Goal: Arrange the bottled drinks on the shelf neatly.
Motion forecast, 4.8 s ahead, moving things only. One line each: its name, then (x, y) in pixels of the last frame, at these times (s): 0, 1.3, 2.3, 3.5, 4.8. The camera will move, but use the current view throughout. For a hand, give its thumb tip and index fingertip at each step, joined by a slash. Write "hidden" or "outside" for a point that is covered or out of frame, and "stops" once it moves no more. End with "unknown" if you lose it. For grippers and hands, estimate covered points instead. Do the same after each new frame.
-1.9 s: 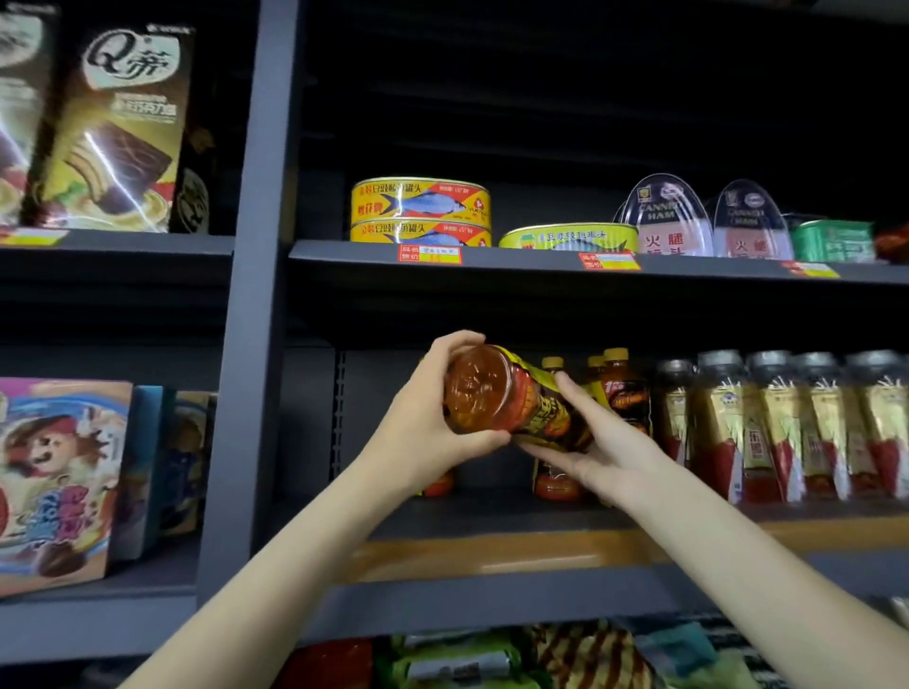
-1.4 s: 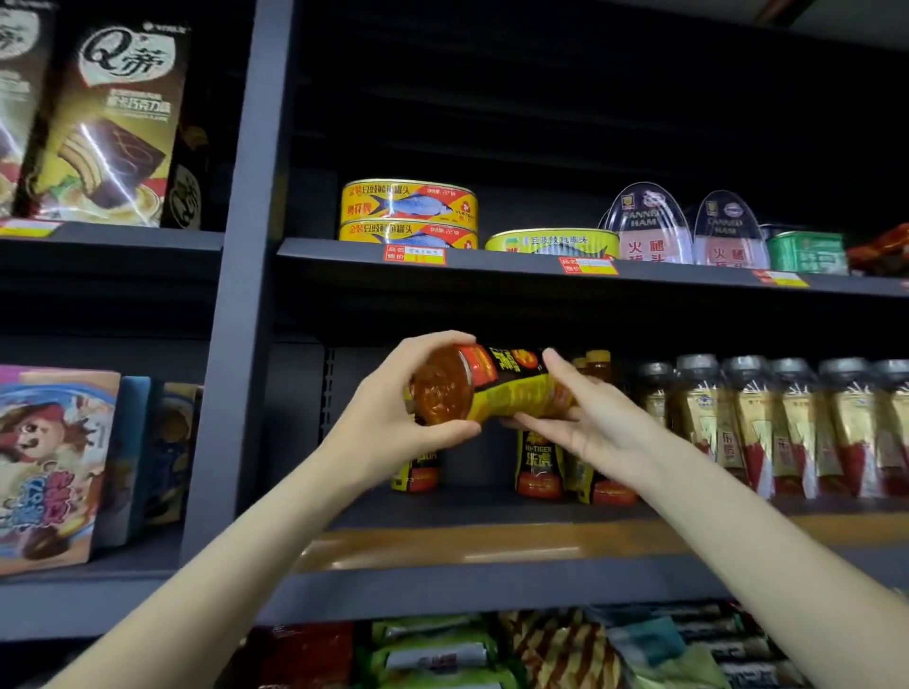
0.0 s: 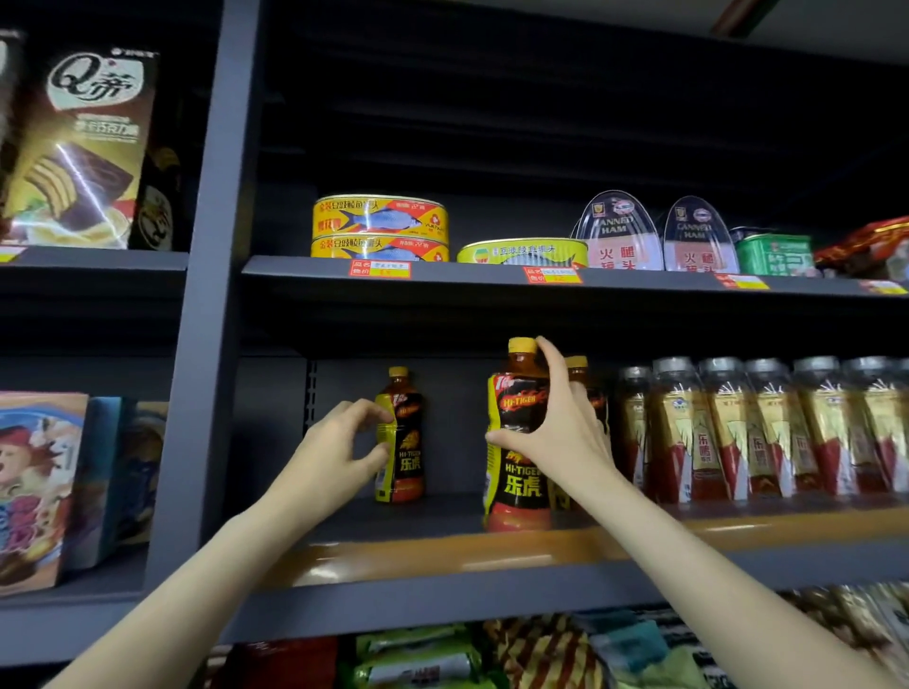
Hi-Tiger energy drink bottle with yellow cap: (520, 435) (535, 449) stops
Hi-Tiger energy drink bottle with yellow cap: (401, 435) (398, 435) (539, 385) (539, 402) (486, 442)
left hand: (390, 439)/(397, 417) (360, 428)/(357, 416) (468, 396)/(474, 399) (511, 461)/(502, 364) (506, 485)/(472, 440)
right hand: (483, 430)/(538, 331) (391, 418)/(403, 350) (548, 362)/(610, 314) (572, 374)/(562, 371) (544, 474)/(533, 425)

